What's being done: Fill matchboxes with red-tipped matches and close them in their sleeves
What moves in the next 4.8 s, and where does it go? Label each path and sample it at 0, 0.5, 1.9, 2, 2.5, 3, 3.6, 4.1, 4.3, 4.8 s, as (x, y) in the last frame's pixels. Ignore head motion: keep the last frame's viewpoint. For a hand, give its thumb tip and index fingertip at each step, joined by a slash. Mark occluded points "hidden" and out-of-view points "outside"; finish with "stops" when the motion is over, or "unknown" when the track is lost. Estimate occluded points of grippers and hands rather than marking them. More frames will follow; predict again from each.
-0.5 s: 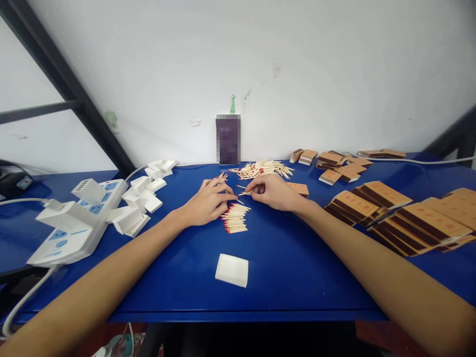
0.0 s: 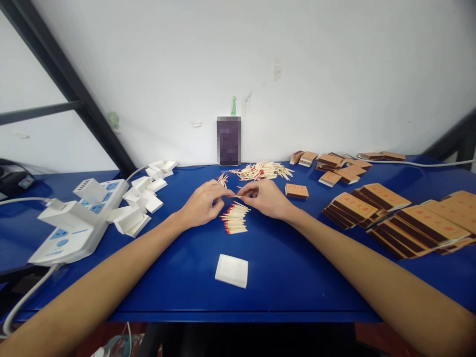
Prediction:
white matchbox tray: (232, 271) (232, 271) (232, 271) (232, 271) (233, 271) (242, 242) (242, 242) (242, 242) (242, 242) (234, 228)
bunch of red-tipped matches: (236, 218) (236, 218) (236, 219) (236, 218) (236, 214) (240, 207) (237, 207) (239, 206) (244, 204) (245, 206)
left hand: (220, 198)/(235, 197) (220, 198)/(234, 194) (227, 215)/(233, 205) (231, 224)/(235, 200) (238, 282)/(231, 245) (242, 227)/(241, 222) (217, 208)/(222, 205) (226, 209)/(224, 194) (235, 248)/(229, 221) (227, 240)/(215, 228)
right hand: (242, 198)/(236, 200) (247, 194)/(241, 195) (241, 205)/(234, 201) (241, 208)/(233, 203) (234, 245)/(222, 209) (233, 213)/(228, 209) (234, 210)/(230, 208) (234, 210)/(228, 208) (239, 207)/(231, 205) (241, 209)/(236, 207)

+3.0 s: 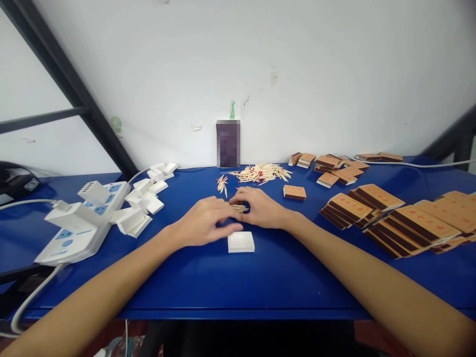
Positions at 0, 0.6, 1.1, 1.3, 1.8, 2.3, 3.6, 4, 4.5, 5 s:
white matchbox tray: (241, 242) (241, 242) (241, 242) (241, 242) (233, 229) stops
bunch of red-tipped matches: (239, 208) (236, 208) (238, 207) (243, 205) (244, 207) (234, 227) stops
left hand: (240, 228)/(239, 223) (216, 210)/(221, 206) (226, 210)/(224, 195) (234, 248)/(228, 222) (226, 240)/(214, 228) (229, 242)/(215, 229) (230, 244)/(219, 227) (235, 240)/(246, 221) (236, 237)/(249, 230) (239, 238)/(250, 230)
right hand: (232, 214)/(228, 210) (233, 212)/(229, 209) (233, 211)/(227, 209) (238, 208)/(231, 207) (240, 210)/(235, 208) (234, 230)/(226, 230) (235, 230)/(236, 228) (250, 197)/(267, 202) (242, 214)/(232, 204) (243, 213)/(234, 215)

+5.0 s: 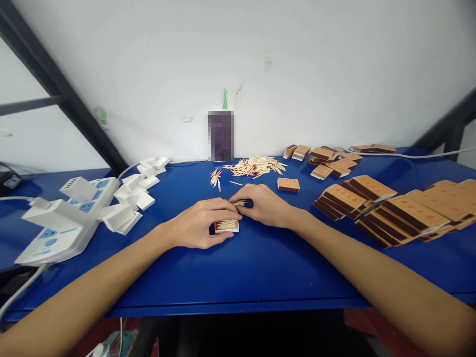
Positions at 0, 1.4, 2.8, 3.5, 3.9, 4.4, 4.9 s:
small bunch of red-tipped matches: (239, 202) (240, 203) (233, 215) (228, 219) hidden hidden hidden
left hand: (231, 233)/(242, 224) (233, 232)/(241, 219) (213, 217)/(216, 216) (216, 213)/(214, 215) (222, 230)/(233, 207) (224, 230)/(230, 213) (225, 227)/(229, 217)
right hand: (236, 207)/(227, 209) (235, 207)/(229, 205) (233, 223)/(230, 219) (240, 198)/(240, 202) (241, 215)/(249, 218) (244, 218)/(246, 221) (242, 209)/(242, 211)

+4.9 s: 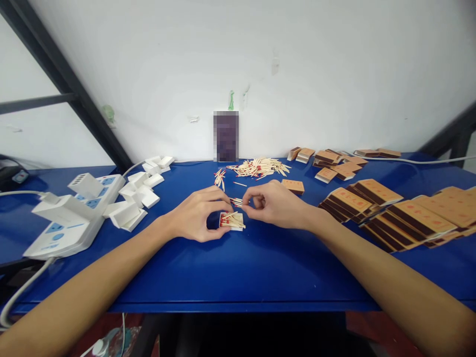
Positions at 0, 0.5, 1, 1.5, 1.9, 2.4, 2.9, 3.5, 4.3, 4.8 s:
left hand: (229, 227)/(234, 216) (230, 227)/(231, 221) (228, 226)/(232, 215) (229, 224)/(233, 218) (230, 219)/(231, 217) (233, 217)/(233, 216) (227, 212)/(229, 213) (229, 231)/(225, 210) (232, 222)/(234, 212) (231, 223)/(234, 219)
right hand: (246, 209)/(246, 211) (233, 220)/(236, 222) (243, 221)/(241, 221) (238, 219)/(237, 219) (241, 219)/(236, 218) (238, 205)/(238, 209) (242, 203)/(233, 203) (245, 201)/(240, 203) (246, 202)/(240, 200) (239, 213)/(240, 215)

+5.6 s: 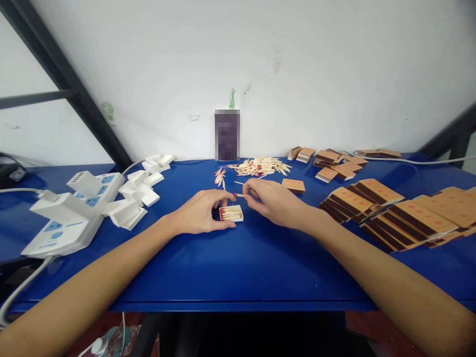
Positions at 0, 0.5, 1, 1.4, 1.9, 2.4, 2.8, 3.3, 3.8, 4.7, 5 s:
orange-brown matchbox sleeve: (293, 186) (293, 186) (293, 186) (293, 186) (293, 186) (293, 186) (293, 186) (293, 186) (282, 194) (261, 209) (260, 208)
bunch of red-tipped matches: (231, 212) (231, 213) (234, 211) (234, 210) (234, 210) (235, 211) (234, 211) (236, 212) (239, 210) stops
red-tipped match: (241, 195) (239, 207) hidden hidden hidden hidden hidden hidden hidden hidden hidden
left hand: (236, 225)/(237, 202) (238, 227)/(238, 200) (236, 224)/(235, 209) (231, 219)/(235, 212) (231, 218)/(236, 208) (232, 221)/(233, 208) (233, 222)/(233, 210) (232, 223)/(233, 208) (232, 220)/(233, 210) (232, 217)/(242, 208) (231, 215)/(240, 210)
right hand: (247, 198)/(247, 200) (236, 210)/(238, 214) (238, 213)/(233, 213) (237, 216)/(232, 216) (240, 208)/(235, 211) (236, 207)/(239, 210) (236, 210)/(238, 211) (238, 204)/(238, 207) (281, 191)/(277, 183) (257, 215)/(243, 202) (254, 215)/(244, 203)

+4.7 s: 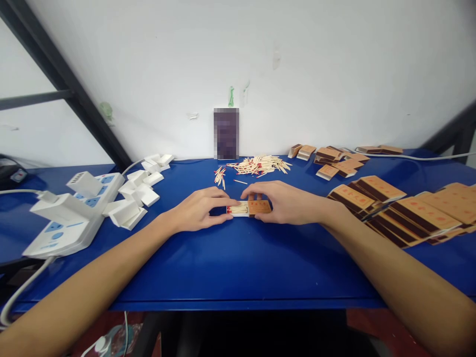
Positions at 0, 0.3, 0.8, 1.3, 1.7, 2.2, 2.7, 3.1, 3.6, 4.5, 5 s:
white matchbox tray: (237, 209) (238, 208) (238, 204) (237, 201) (233, 201) (229, 201) (228, 202) (227, 202) (227, 199) (229, 194) (222, 202)
orange-brown matchbox sleeve: (260, 207) (259, 207) (257, 205) (252, 200) (246, 200) (242, 201) (241, 201) (240, 200) (240, 200) (241, 196) (237, 202)
bunch of red-tipped matches: (237, 208) (240, 207) (240, 203) (237, 199) (231, 200) hidden hidden hidden hidden hidden hidden
left hand: (231, 216)/(240, 206) (229, 214)/(239, 209) (228, 209)/(239, 206) (228, 207)/(239, 202) (231, 211)/(239, 189) (233, 214)/(236, 191) (231, 192)/(233, 196) (232, 197)/(229, 196) (232, 198)/(229, 195) (231, 199)/(229, 189) (229, 205)/(228, 199)
right hand: (256, 214)/(242, 201) (253, 213)/(242, 202) (251, 213)/(243, 199) (249, 208)/(240, 196) (241, 209)/(232, 188) (238, 210)/(227, 187) (239, 210)/(225, 190) (239, 210)/(227, 191) (238, 208)/(229, 191) (241, 205)/(233, 192) (240, 211)/(225, 197)

